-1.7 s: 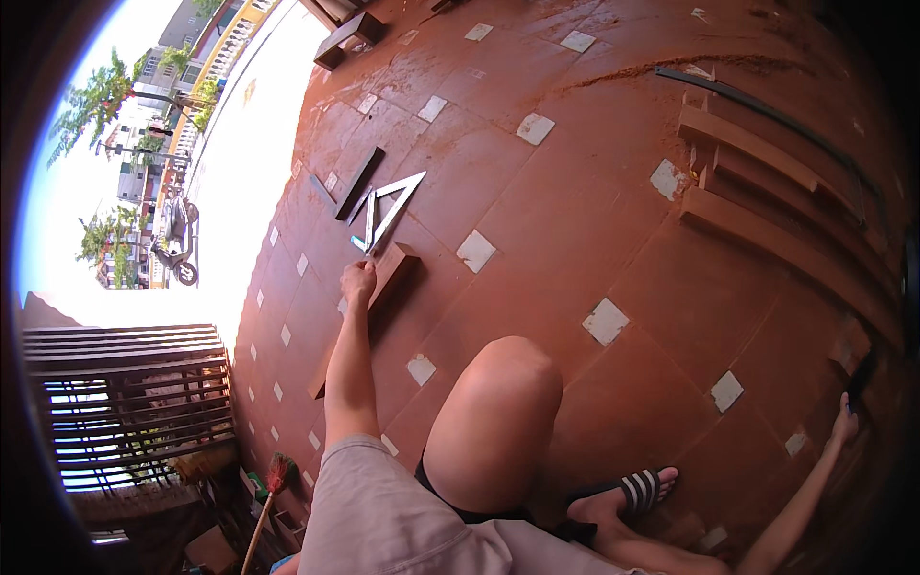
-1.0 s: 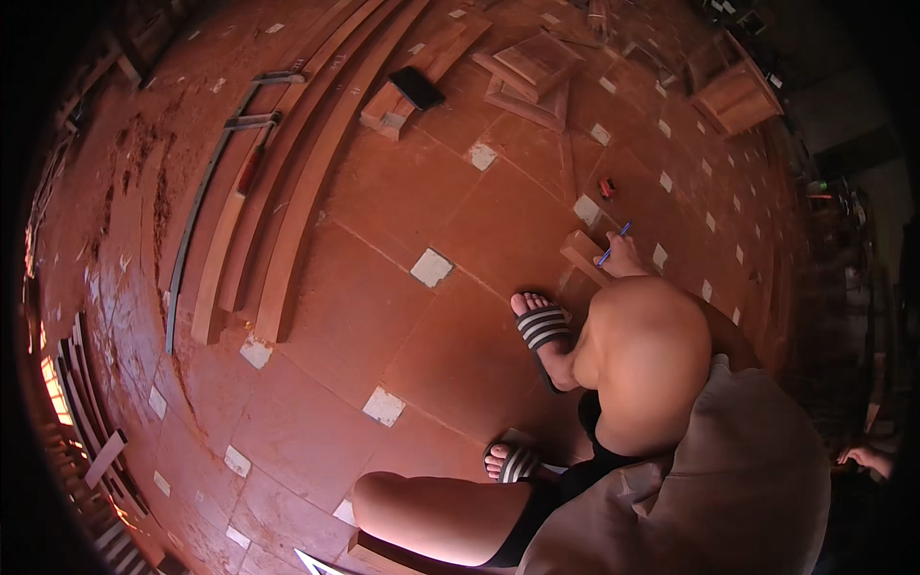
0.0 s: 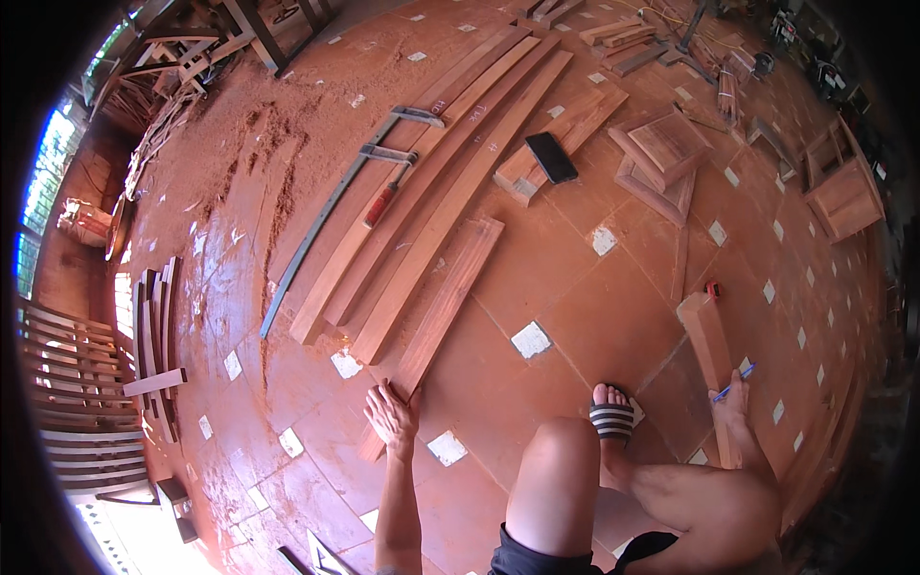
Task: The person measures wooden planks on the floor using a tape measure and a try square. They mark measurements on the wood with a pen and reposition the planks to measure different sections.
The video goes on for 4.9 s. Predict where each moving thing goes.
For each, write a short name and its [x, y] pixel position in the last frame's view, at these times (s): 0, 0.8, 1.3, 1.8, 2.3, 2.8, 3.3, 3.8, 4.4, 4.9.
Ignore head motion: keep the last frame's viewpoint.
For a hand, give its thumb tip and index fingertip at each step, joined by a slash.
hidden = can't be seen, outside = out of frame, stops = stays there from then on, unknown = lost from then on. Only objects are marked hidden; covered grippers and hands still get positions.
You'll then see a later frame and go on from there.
short wooden plank: [436, 325] [436, 316] [418, 301] [428, 303] [428, 303] [428, 303] [428, 303] [428, 303] [428, 303] hidden
short wooden plank: [716, 374] [551, 328] [463, 343] [480, 323] [480, 323] [480, 323] [480, 323] [480, 323] [480, 323] hidden
blue ballpoint pen: [733, 382] [560, 304] [601, 282] [706, 298] [661, 316] [644, 313] [660, 338] [770, 445] hidden hidden
red tape measure: [712, 290] [712, 290] [712, 290] [697, 293] [652, 305] [638, 306] [654, 333] [809, 449] hidden hidden
left hand: [416, 393]/[379, 380] [480, 406]/[434, 376] [418, 376]/[380, 346] [439, 371]/[399, 343] [641, 396]/[636, 400] [716, 440]/[750, 447] unknown
right hand: [716, 392]/[737, 380] [546, 302]/[552, 305] [588, 281]/[594, 284] [686, 299]/[697, 294] [642, 318]/[653, 307] [617, 323]/[633, 296] [639, 351]/[653, 331] [743, 468]/[746, 462] unknown

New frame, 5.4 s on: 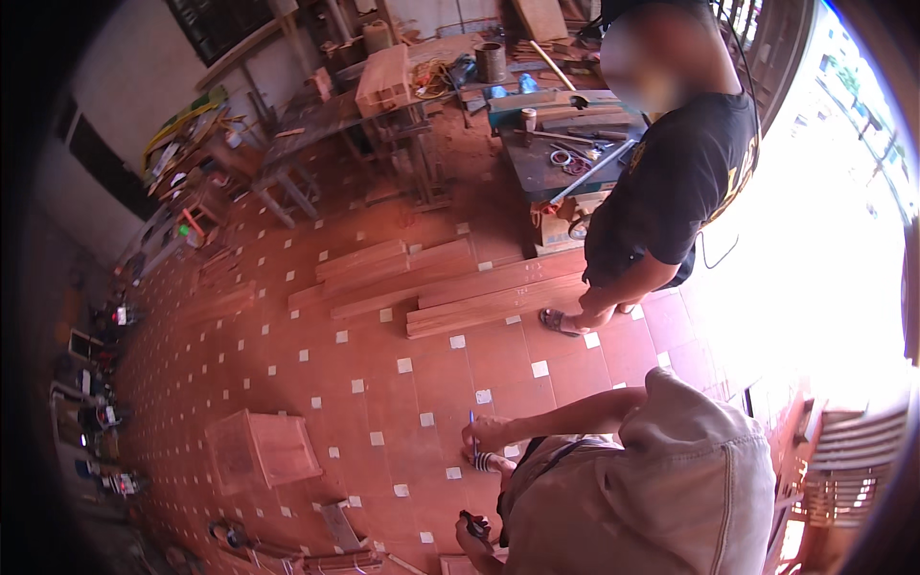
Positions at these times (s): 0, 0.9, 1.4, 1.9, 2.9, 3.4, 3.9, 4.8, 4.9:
blue ballpoint pen: [471, 436] [535, 168] hidden hidden [242, 219] [219, 228] [216, 245] [254, 255] [256, 257]
red tape measure: [476, 526] [392, 485] [352, 459] [344, 456] [118, 251] hidden hidden [216, 309] [218, 314]
wooden marking gauge: hidden hidden [561, 140] [471, 136] [244, 227] [223, 236] [220, 250] [256, 257] [257, 260]
left hand: [458, 517]/[468, 516] [355, 425]/[355, 428] [350, 445]/[350, 446] [336, 445]/[340, 445] [118, 246]/[118, 244] [112, 247]/[109, 246] [124, 249]/[121, 248] [219, 306]/[220, 307] [220, 312]/[221, 312]
right hand: [471, 454]/[470, 446] [513, 172]/[523, 170] [560, 136]/[571, 136] [454, 134]/[470, 138] [234, 227]/[239, 232] [214, 230]/[220, 232] [212, 246]/[217, 246] [251, 259]/[254, 256] [252, 260]/[255, 257]

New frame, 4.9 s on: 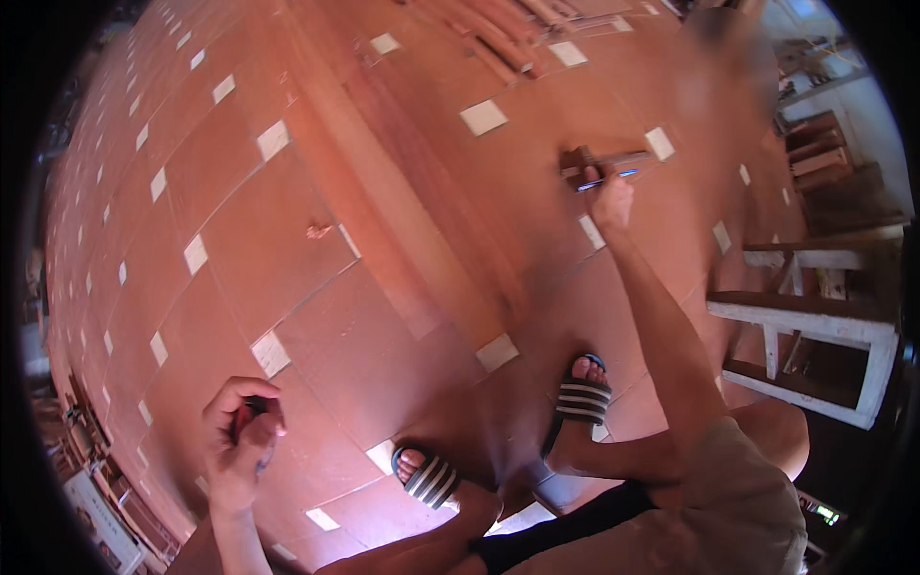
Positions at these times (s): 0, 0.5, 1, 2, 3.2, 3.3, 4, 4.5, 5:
blue ballpoint pen: [607, 180] [600, 163] [548, 155] [508, 264] [572, 369] [585, 376] [560, 415] [568, 396] [623, 460]
red tape measure: [252, 417] [266, 309] [259, 267] [268, 376] hidden hidden hidden [384, 305] [429, 257]
wooden marking gauge: [584, 165] [578, 161] [557, 160] [589, 168] stops
long reddish wooden plank: [438, 180] [438, 180] [438, 180] [382, 135] [420, 181] [419, 188] [389, 217] [419, 194] [452, 224]
left hand: [273, 416]/[274, 393] [270, 277]/[276, 275] [264, 229]/[266, 235] [273, 343]/[282, 335] [385, 345]/[379, 336] [387, 348]/[380, 338] [391, 348]/[384, 337] [388, 299]/[387, 284] [417, 184]/[438, 214]
right hand: [589, 166]/[600, 166] [577, 155]/[593, 150] [518, 160]/[537, 144] [468, 272]/[502, 257] [538, 393]/[563, 360] [549, 397]/[564, 367] [514, 442]/[513, 400] [519, 418]/[523, 386] [570, 487]/[572, 446]

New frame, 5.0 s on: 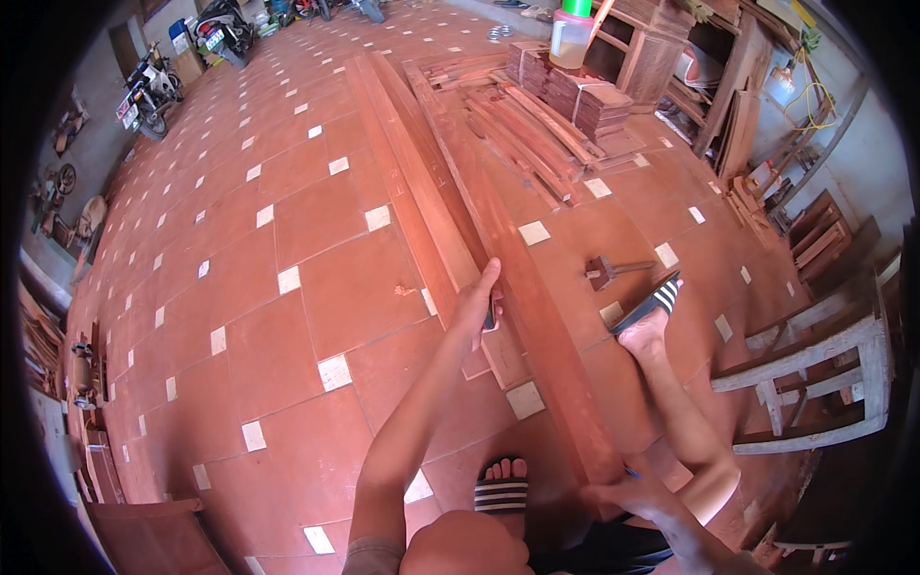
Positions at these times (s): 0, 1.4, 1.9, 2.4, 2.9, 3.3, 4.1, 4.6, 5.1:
blue ballpoint pen: [631, 473] hidden [603, 484] [571, 437] [559, 415] [595, 329] [611, 274] stops
red tape measure: [490, 313] [445, 304] [398, 244] [375, 403] [472, 413] [447, 362] [448, 328] stops
long reddish wooden plank: [515, 273] [487, 284] [481, 286] [470, 292] [493, 293] stops
left hand: [493, 258]/[499, 289] [462, 246]/[469, 271] [390, 213]/[390, 228] [379, 376]/[390, 381] [471, 423]/[474, 373] [449, 371]/[455, 361] [465, 323]/[462, 325] stops
right hand: [585, 491]/[587, 469] [618, 559]/[619, 537] [558, 494]/[569, 476] [539, 433]/[542, 413] [529, 419]/[526, 398] [561, 326]/[558, 313] [590, 269]/[590, 262] [598, 265]/[594, 262] [587, 272]/[581, 267]

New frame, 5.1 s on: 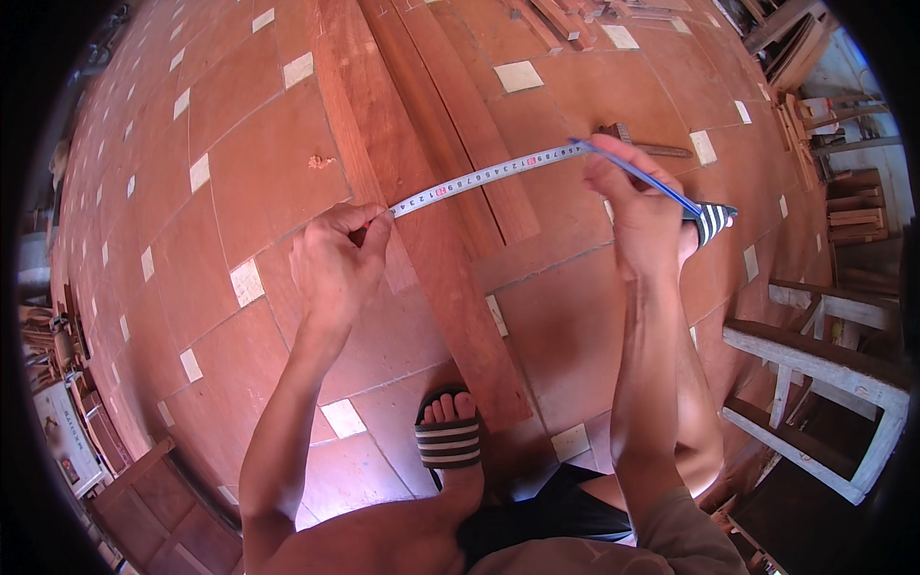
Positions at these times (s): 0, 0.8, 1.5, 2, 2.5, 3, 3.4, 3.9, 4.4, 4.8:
blue ballpoint pen: [637, 174] [479, 175] [468, 182] [455, 177] [454, 177] [449, 169] [457, 181] [453, 157] [297, 395] [310, 323]
red tape measure: [359, 234] [362, 235] [364, 235] [364, 235] [357, 234] [333, 302] [348, 303] [356, 304] [312, 270] [320, 268]
left hand: [380, 219]/[378, 217] [382, 218]/[379, 218] [382, 215]/[377, 214] [383, 217]/[382, 217] [379, 215]/[383, 226] [317, 262]/[332, 267] [330, 264]/[343, 271] [344, 266]/[357, 272] [327, 260]/[314, 258] [338, 277]/[318, 246]
right hand: [599, 152]/[589, 141] [449, 187]/[451, 187] [448, 187]/[450, 185] [447, 185]/[449, 183] [446, 182]/[448, 180] [445, 180]/[446, 180] [448, 184]/[447, 185] [436, 172]/[439, 173] [348, 334]/[357, 316] [457, 393]/[464, 360]

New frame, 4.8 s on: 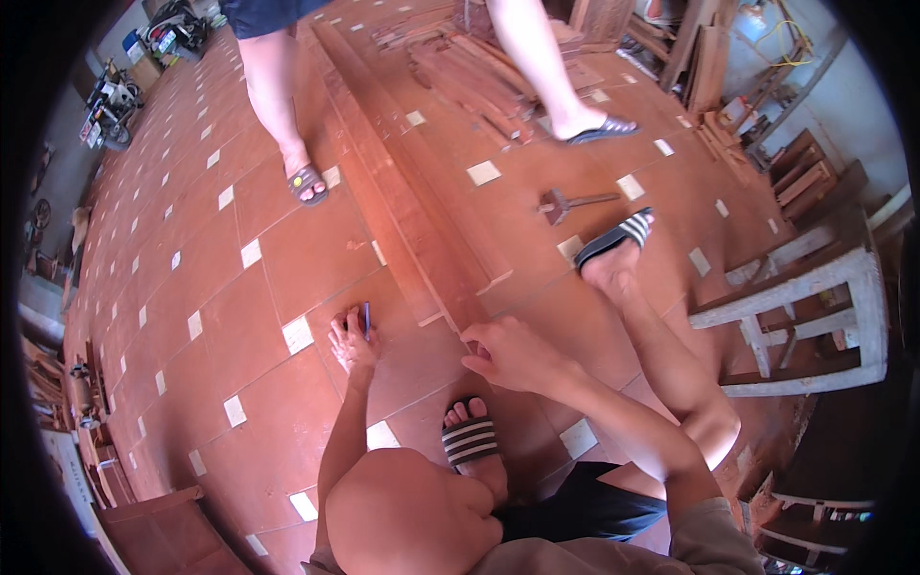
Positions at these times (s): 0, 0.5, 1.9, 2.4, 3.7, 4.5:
wooden marking gauge: [559, 206] [559, 206] [415, 117] [476, 179] [524, 160] [475, 190]
left hand: [369, 333]/[353, 308] [357, 330]/[345, 302] [396, 147]/[408, 141] [443, 205]/[437, 192] [450, 330]/[493, 336] [447, 327]/[495, 335]
right hand: [465, 359]/[467, 340] [536, 267]/[531, 257] [433, 138]/[418, 105] [468, 160]/[456, 155] [530, 141]/[508, 143] [488, 145]/[460, 166]

